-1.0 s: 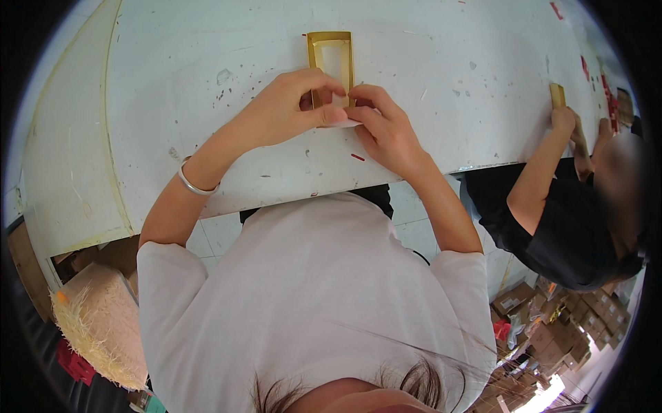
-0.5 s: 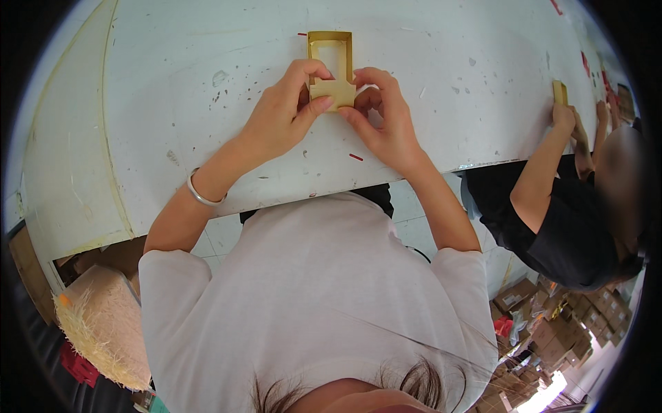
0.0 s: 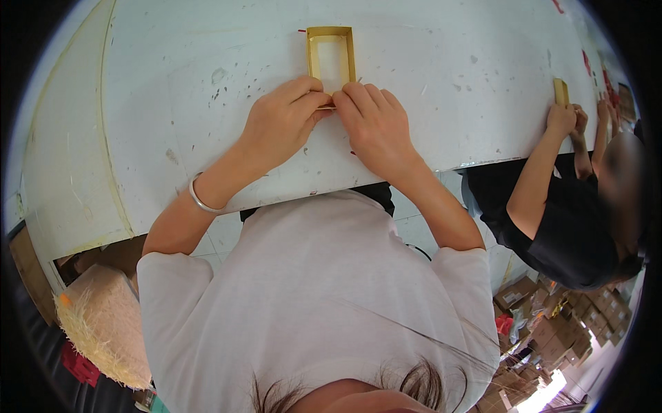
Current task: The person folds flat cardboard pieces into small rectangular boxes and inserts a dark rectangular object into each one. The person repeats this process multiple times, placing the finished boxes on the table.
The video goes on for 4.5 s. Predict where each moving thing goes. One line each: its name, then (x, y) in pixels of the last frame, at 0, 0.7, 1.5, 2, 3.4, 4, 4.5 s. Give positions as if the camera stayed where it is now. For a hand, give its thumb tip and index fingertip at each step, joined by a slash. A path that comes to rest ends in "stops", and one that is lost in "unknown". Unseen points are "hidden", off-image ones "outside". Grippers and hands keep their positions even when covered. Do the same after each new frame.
gold cardboard box: (331, 66) (321, 82) (332, 92) (350, 79) (354, 94) (342, 96) (340, 95)
dark plastic tray insert: hidden hidden hidden outside (357, 91) (345, 91) (342, 91)
left hand: (323, 112)/(324, 101) (294, 94)/(332, 48) (314, 119)/(313, 68) (327, 105)/(325, 53) (322, 116)/(338, 58) (309, 112)/(333, 61) (315, 113)/(336, 60)
right hand: (344, 114)/(343, 106) (354, 117)/(347, 115) (374, 95)/(357, 68) outside (393, 126)/(381, 98) (403, 116)/(375, 98) (364, 130)/(369, 100)

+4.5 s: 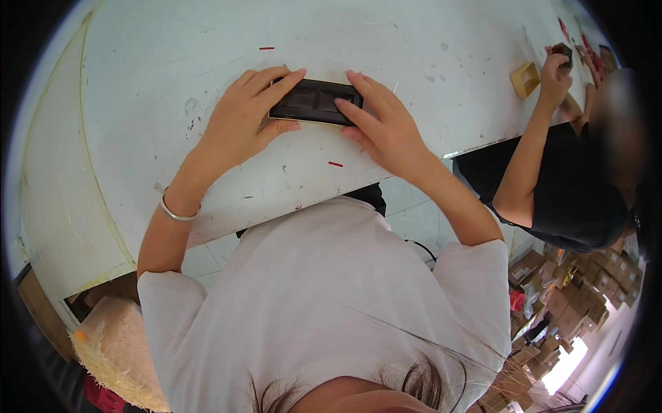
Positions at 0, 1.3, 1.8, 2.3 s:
gold cardboard box: (314, 104) (315, 94) stops
left hand: (293, 126)/(305, 71) (326, 124)/(357, 82) (319, 110)/(346, 97) (303, 125)/(310, 71)
right hand: (342, 135)/(343, 105) (347, 119)/(354, 76) (344, 118)/(350, 73) (338, 117)/(344, 64)

